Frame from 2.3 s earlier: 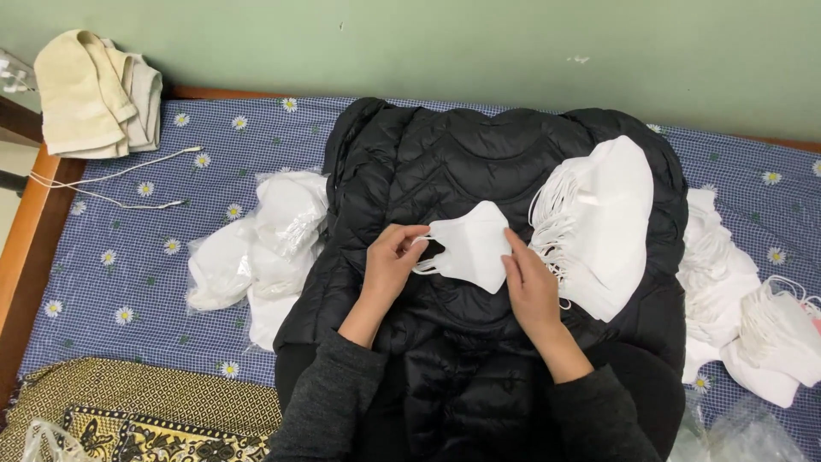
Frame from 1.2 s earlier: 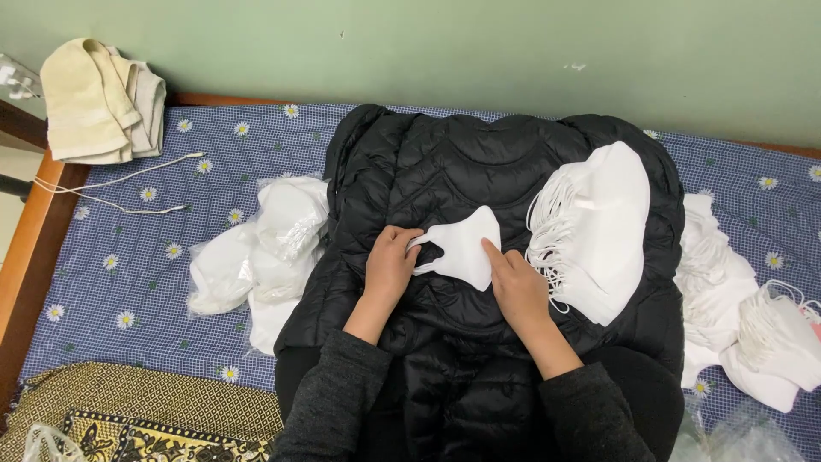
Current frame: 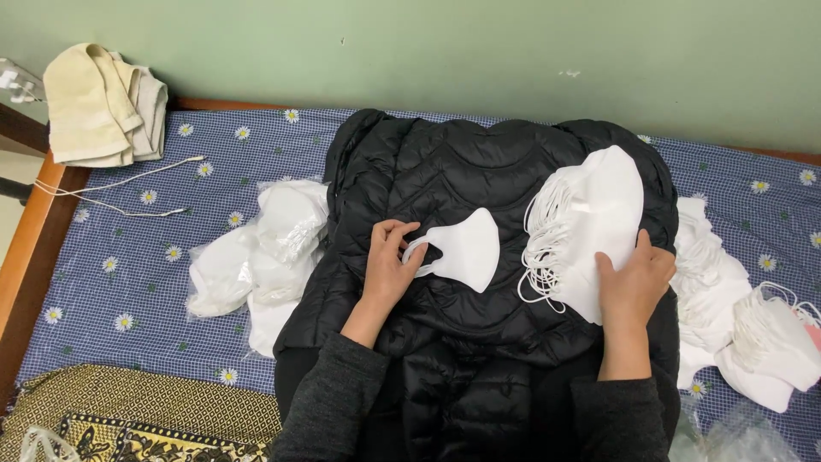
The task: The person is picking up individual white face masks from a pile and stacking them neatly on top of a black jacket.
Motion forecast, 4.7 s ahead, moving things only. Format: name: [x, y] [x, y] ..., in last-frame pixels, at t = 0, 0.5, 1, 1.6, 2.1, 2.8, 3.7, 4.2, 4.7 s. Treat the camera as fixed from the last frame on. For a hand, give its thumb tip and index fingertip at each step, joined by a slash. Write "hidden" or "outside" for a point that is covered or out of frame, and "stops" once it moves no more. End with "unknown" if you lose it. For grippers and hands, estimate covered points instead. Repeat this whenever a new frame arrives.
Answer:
white face mask: [600, 244] [600, 244] [598, 240] [602, 241] [500, 275] [466, 252] [465, 250] [471, 245] [471, 245]
left hand: [425, 247]/[419, 225] [424, 248]/[419, 226] [423, 247]/[418, 228] [426, 248]/[420, 225] [462, 300]/[462, 255] [419, 248]/[418, 237] [417, 252]/[416, 238] [425, 247]/[417, 224] [429, 251]/[423, 227]
right hand: [602, 255]/[647, 232] [599, 254]/[640, 231] [613, 254]/[634, 224] [636, 247]/[637, 242] [544, 273]/[539, 266] [500, 261]/[490, 238] [501, 264]/[486, 242] [608, 257]/[642, 238] [605, 254]/[639, 229]

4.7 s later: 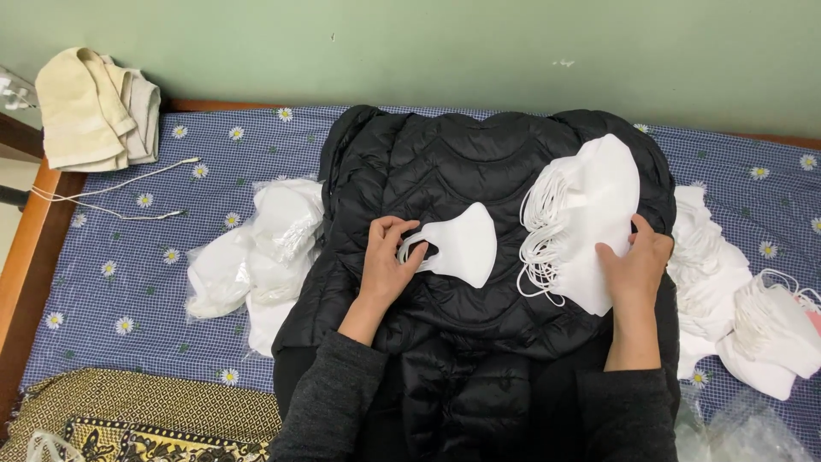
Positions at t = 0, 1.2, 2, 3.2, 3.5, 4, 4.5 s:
white face mask: [599, 235] [484, 267] [462, 245] stops
left hand: [424, 246]/[418, 223] [456, 289]/[450, 244] [412, 246]/[413, 234] [419, 245]/[410, 224] [418, 244]/[411, 221] stops
right hand: [602, 245]/[636, 218] [523, 266]/[517, 257] [493, 258]/[482, 236] [601, 242]/[623, 217] [596, 249]/[643, 224] [595, 251]/[637, 223] [627, 242]/[628, 238]

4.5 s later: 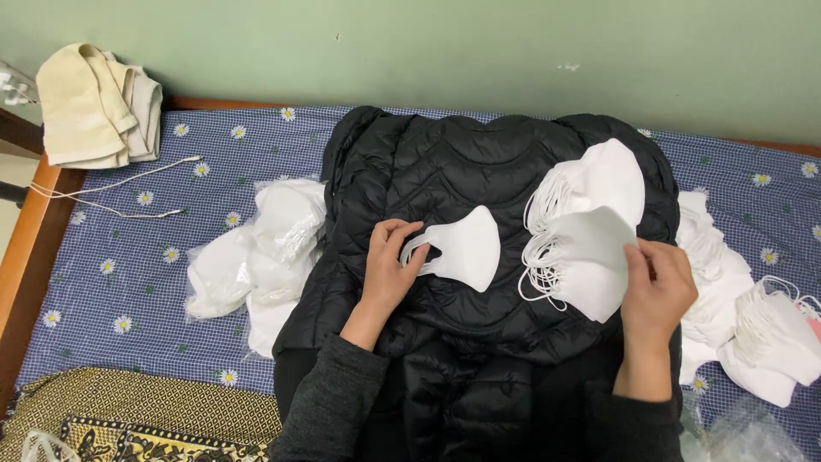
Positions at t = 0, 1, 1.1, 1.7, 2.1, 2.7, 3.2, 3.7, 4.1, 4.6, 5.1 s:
white face mask: [595, 240] [467, 252] [465, 248] [462, 247] [468, 243] [468, 243] [468, 243] [468, 243] hidden hidden hidden
white face mask: hidden hidden hidden hidden hidden [597, 251] [594, 248] [477, 267] [466, 251] stops
left hand: [426, 246]/[421, 224] [417, 246]/[419, 236] [417, 245]/[419, 236] [414, 251]/[413, 234] [423, 254]/[413, 230] [429, 253]/[422, 228] [426, 248]/[418, 222] [442, 269]/[444, 247] [414, 251]/[414, 236] [411, 256]/[413, 240] [423, 257]/[411, 229]
right hand: [633, 248]/[633, 243] [498, 262]/[493, 237] [497, 260]/[489, 237] [497, 262]/[480, 242] [526, 252]/[519, 235] [598, 254]/[640, 231] [620, 248]/[630, 246] [519, 267]/[513, 248] [499, 256]/[493, 231] [501, 257]/[479, 238] [551, 253]/[543, 228]

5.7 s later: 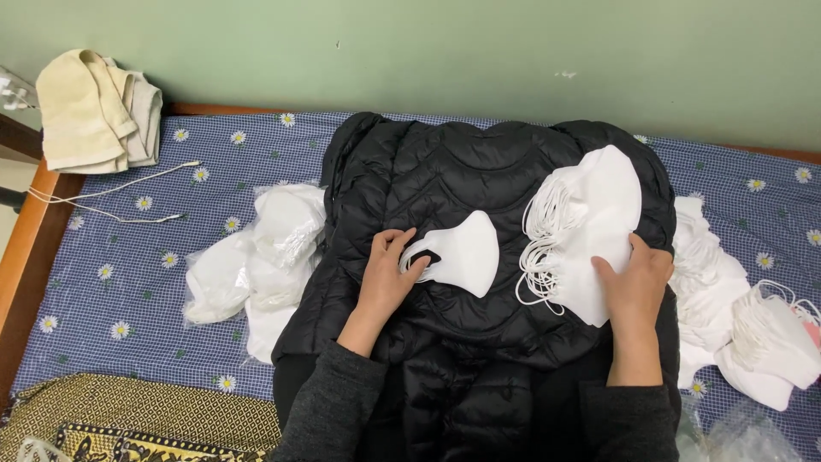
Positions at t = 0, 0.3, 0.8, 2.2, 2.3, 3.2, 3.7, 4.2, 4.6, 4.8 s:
white face mask: [594, 254] [594, 254] [588, 255] [463, 252] stops
right hand: [598, 260]/[636, 236] [596, 261]/[632, 233] [618, 262]/[621, 250] [494, 272]/[478, 249] [496, 273]/[479, 250] [590, 264]/[632, 241] [592, 262]/[631, 232] [596, 262]/[625, 229] [598, 262]/[619, 233] [606, 258]/[617, 243]

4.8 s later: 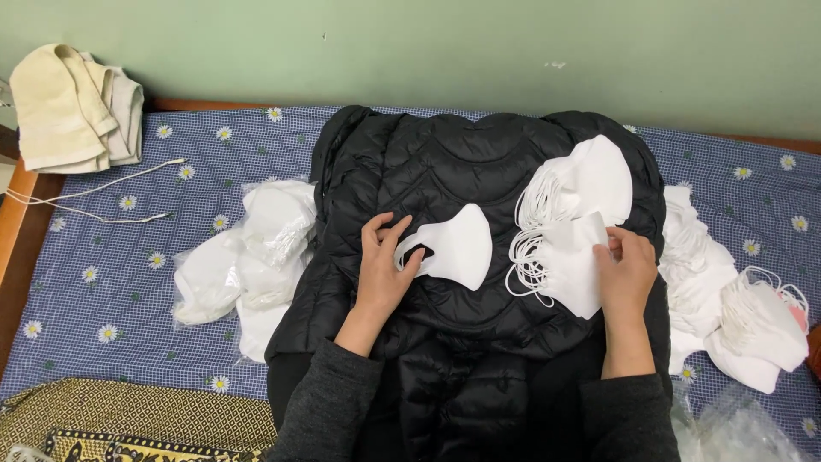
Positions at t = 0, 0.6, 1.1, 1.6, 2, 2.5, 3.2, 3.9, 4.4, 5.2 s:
white face mask: [577, 250] [545, 286] [464, 254] [456, 246] [456, 246] [460, 247] [460, 247] [460, 247] hidden hidden
white face mask: hidden hidden hidden [585, 262] [585, 262] [585, 262] [577, 263] [558, 267] [465, 252] [457, 247]
left hand: [421, 250]/[409, 218] [474, 303]/[454, 228] [412, 255]/[411, 240] [407, 255]/[405, 238] [407, 254]/[409, 236] [415, 256]/[403, 228] [418, 252]/[404, 225] [450, 276]/[430, 221] [417, 251]/[415, 232] [408, 254]/[409, 234]
right hand: [598, 248]/[608, 233] [581, 268]/[583, 256] [495, 247]/[489, 223] [497, 246]/[473, 232] [493, 249]/[466, 231] [544, 247]/[535, 226] [586, 258]/[617, 231] [591, 273]/[597, 264] [501, 259]/[504, 229] [494, 258]/[476, 241]

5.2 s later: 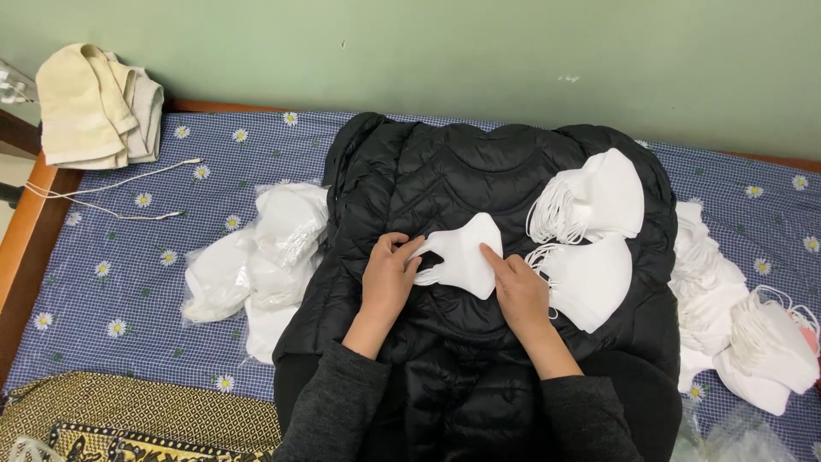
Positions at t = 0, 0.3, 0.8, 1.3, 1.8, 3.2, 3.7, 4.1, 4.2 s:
white face mask: [590, 278] [590, 278] [590, 278] [588, 276] [607, 271] [526, 290] [468, 258] stops
left hand: [417, 260]/[419, 240] [416, 260]/[421, 241] [428, 258]/[415, 228] [426, 257]/[416, 229] [429, 255]/[424, 228] [467, 311]/[478, 273] [419, 257]/[423, 242] stops
right hand: [502, 267]/[484, 249] [502, 268]/[482, 248] [596, 281]/[639, 254] [598, 282]/[633, 257] [656, 285]/[658, 273] [564, 290]/[577, 276] [503, 265]/[495, 248] [500, 263]/[485, 245] [500, 263]/[485, 244]

